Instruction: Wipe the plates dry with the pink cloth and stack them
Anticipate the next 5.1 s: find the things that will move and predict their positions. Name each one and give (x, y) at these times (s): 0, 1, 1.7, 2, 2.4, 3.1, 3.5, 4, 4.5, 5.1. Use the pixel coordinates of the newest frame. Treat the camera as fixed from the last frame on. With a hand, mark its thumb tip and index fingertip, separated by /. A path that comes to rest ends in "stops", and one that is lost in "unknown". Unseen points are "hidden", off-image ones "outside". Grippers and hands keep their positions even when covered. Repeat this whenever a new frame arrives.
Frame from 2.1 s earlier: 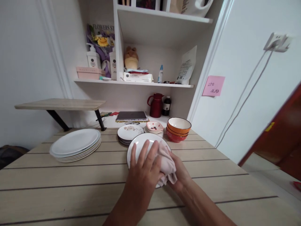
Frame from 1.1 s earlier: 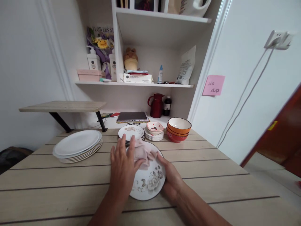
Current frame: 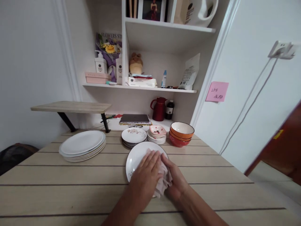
pink cloth: (162, 176) (149, 163) (147, 162) (160, 172) (145, 160) (154, 168) (162, 170) (141, 154) (147, 152) (147, 155)
dark-rimmed plate with gray flowers: (147, 168) (150, 170) (150, 172) (154, 163) (146, 177) (148, 176) (154, 163) (148, 173) (159, 158) (149, 175)
left hand: (161, 174)/(162, 157) (147, 160)/(142, 146) (144, 159)/(143, 146) (155, 170)/(154, 154) (143, 158)/(138, 144) (152, 164)/(147, 148) (158, 170)/(154, 152) (139, 154)/(130, 143) (148, 157)/(148, 157) (143, 161)/(142, 154)
right hand: (160, 155)/(151, 156) (160, 155)/(149, 157) (159, 156)/(149, 158) (166, 152)/(156, 154) (157, 157)/(147, 159) (157, 157)/(147, 159) (164, 154)/(155, 155) (158, 158)/(149, 160) (171, 151)/(162, 149) (158, 157)/(148, 159)

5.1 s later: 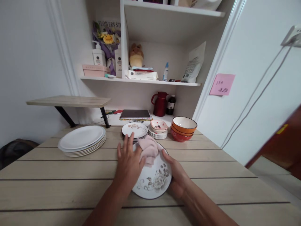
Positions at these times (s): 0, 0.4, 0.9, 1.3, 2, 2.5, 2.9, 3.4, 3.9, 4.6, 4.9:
pink cloth: (148, 150) (157, 157) (159, 165) (153, 154) (153, 158) (166, 170) (150, 155) (153, 155) (169, 171) (163, 164) (156, 157)
dark-rimmed plate with gray flowers: (150, 170) (150, 165) (146, 168) (158, 156) (158, 155) (155, 158) (145, 174) (158, 156) (155, 157) (152, 163) (157, 157)
left hand: (143, 156)/(142, 149) (157, 167)/(149, 139) (159, 169)/(160, 150) (151, 157)/(149, 142) (150, 160)/(149, 144) (164, 173)/(163, 152) (148, 158)/(146, 141) (148, 160)/(149, 144) (169, 176)/(168, 154) (158, 169)/(160, 149) (153, 161)/(152, 142)
right hand: (159, 151)/(149, 154) (161, 149)/(150, 150) (160, 150)/(149, 153) (171, 144)/(159, 145) (170, 145)/(159, 147) (166, 146)/(156, 149) (157, 152)/(146, 155) (169, 146)/(159, 148) (166, 146)/(158, 150) (164, 147)/(155, 150) (170, 144)/(159, 146)

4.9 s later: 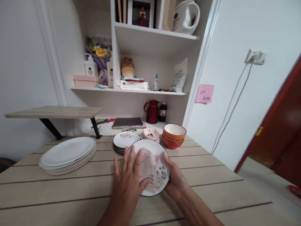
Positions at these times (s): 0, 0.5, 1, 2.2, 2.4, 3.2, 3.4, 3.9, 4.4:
pink cloth: (148, 168) (156, 167) (153, 176) (146, 157) (161, 171) (158, 174) (154, 174) (153, 169) (138, 165)
dark-rimmed plate with gray flowers: (149, 168) (148, 166) (140, 175) (142, 172) (146, 163) (142, 172) (148, 164) (139, 176) (140, 177)
left hand: (145, 173)/(144, 152) (144, 180)/(153, 158) (148, 175)/(150, 156) (148, 173)/(146, 155) (155, 184)/(164, 172) (161, 188)/(163, 163) (154, 181)/(160, 163) (157, 184)/(157, 160) (141, 166)/(140, 150)
right hand: (161, 153)/(151, 155) (161, 154)/(152, 155) (153, 158)/(143, 160) (154, 157)/(145, 158) (161, 152)/(151, 154) (154, 158)/(146, 158) (160, 153)/(151, 155) (152, 159)/(142, 161) (153, 158)/(141, 161)

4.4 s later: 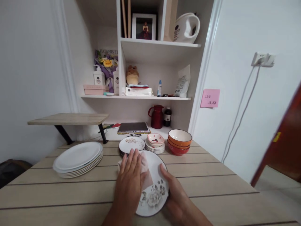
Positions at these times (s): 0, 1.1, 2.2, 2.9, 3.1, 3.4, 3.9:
pink cloth: (143, 171) (168, 182) (142, 173) (135, 177) (134, 173) (135, 180) (121, 170)
dark-rimmed plate with gray flowers: (145, 183) (154, 170) (156, 169) (150, 167) (152, 169) (152, 178) (153, 155)
left hand: (146, 173)/(145, 156) (170, 202)/(168, 171) (146, 169)/(143, 169) (142, 171)/(140, 166) (142, 172)/(140, 168) (142, 173)/(141, 171) (121, 161)/(124, 166)
right hand: (158, 165)/(147, 168) (166, 159)/(155, 163) (168, 162)/(160, 161) (158, 168)/(157, 162) (160, 165)/(156, 163) (159, 166)/(159, 175) (159, 157)/(159, 158)

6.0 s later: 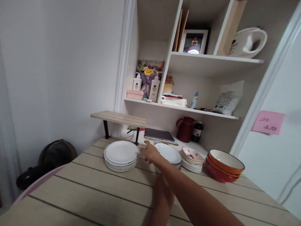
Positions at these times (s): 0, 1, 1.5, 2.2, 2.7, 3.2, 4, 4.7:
pink cloth: hidden hidden hidden (162, 170) (161, 167) (159, 166) (198, 192) (196, 193)
plain white plate: (121, 151) (132, 154) (137, 154) (198, 186) (197, 194) (195, 193) (200, 197) (203, 187)
right hand: (140, 148)/(143, 143) (140, 144)/(140, 146) (145, 150)/(151, 141) (210, 185)/(204, 166) (206, 190)/(187, 186) (202, 186)/(186, 184) (206, 182)/(188, 179) (214, 181)/(194, 177)

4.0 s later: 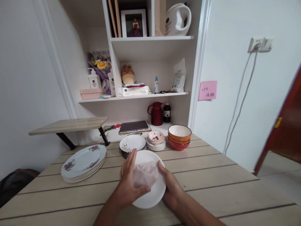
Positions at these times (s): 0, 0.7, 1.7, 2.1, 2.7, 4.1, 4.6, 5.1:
pink cloth: (145, 174) (152, 173) (146, 167) (147, 167) (140, 161) (154, 167) (162, 175) (142, 164)
plain white plate: (145, 179) (150, 168) (147, 173) (141, 181) (144, 177) (143, 175) (150, 166) (156, 163)
left hand: (149, 188)/(135, 152) (151, 183)/(149, 166) (143, 173)/(146, 160) (145, 172)/(148, 159) (139, 167)/(140, 154) (151, 175)/(155, 161) (158, 182)/(167, 176) (140, 170)/(146, 159)
right hand: (156, 161)/(145, 164) (163, 158)/(152, 160) (160, 159)/(149, 163) (156, 162)/(144, 164) (160, 159)/(148, 162) (159, 159)/(147, 159) (168, 154)/(152, 159) (171, 152)/(159, 152)

